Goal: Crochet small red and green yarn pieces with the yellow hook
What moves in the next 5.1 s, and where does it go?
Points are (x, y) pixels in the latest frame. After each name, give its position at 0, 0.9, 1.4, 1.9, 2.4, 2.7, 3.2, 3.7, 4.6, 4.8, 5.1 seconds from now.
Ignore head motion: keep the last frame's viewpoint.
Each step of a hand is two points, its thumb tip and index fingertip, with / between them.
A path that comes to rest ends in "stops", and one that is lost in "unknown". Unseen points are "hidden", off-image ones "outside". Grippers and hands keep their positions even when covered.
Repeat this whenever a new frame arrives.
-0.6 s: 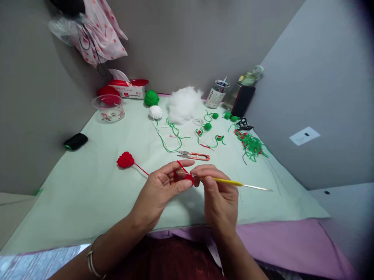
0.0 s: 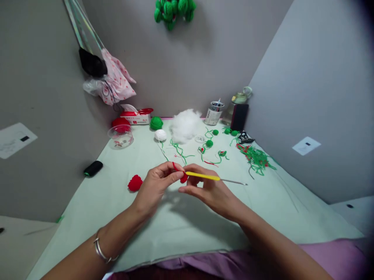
yellow crochet hook: (209, 177) (196, 173) (188, 189) (181, 203) (184, 181) (186, 183) (190, 187) (189, 195) (187, 185) (186, 183) (186, 180)
small red crochet piece: (183, 178) (176, 173) (181, 172) (175, 174) (175, 174) (171, 177) (178, 175) stops
left hand: (186, 171)/(183, 173) (181, 168)/(175, 171) (184, 169)/(179, 170) (183, 180)/(176, 178) (180, 173)/(179, 174) (179, 168)/(177, 174) (182, 172)/(177, 173) stops
right hand: (180, 184)/(181, 180) (189, 163)/(192, 171) (184, 162)/(187, 170) (180, 171)/(188, 177) (179, 170)/(178, 175) (179, 175)/(174, 182) (180, 170)/(178, 174) (179, 172)/(180, 173) (180, 174)/(178, 175) (179, 173)/(178, 177) (184, 169)/(183, 174)

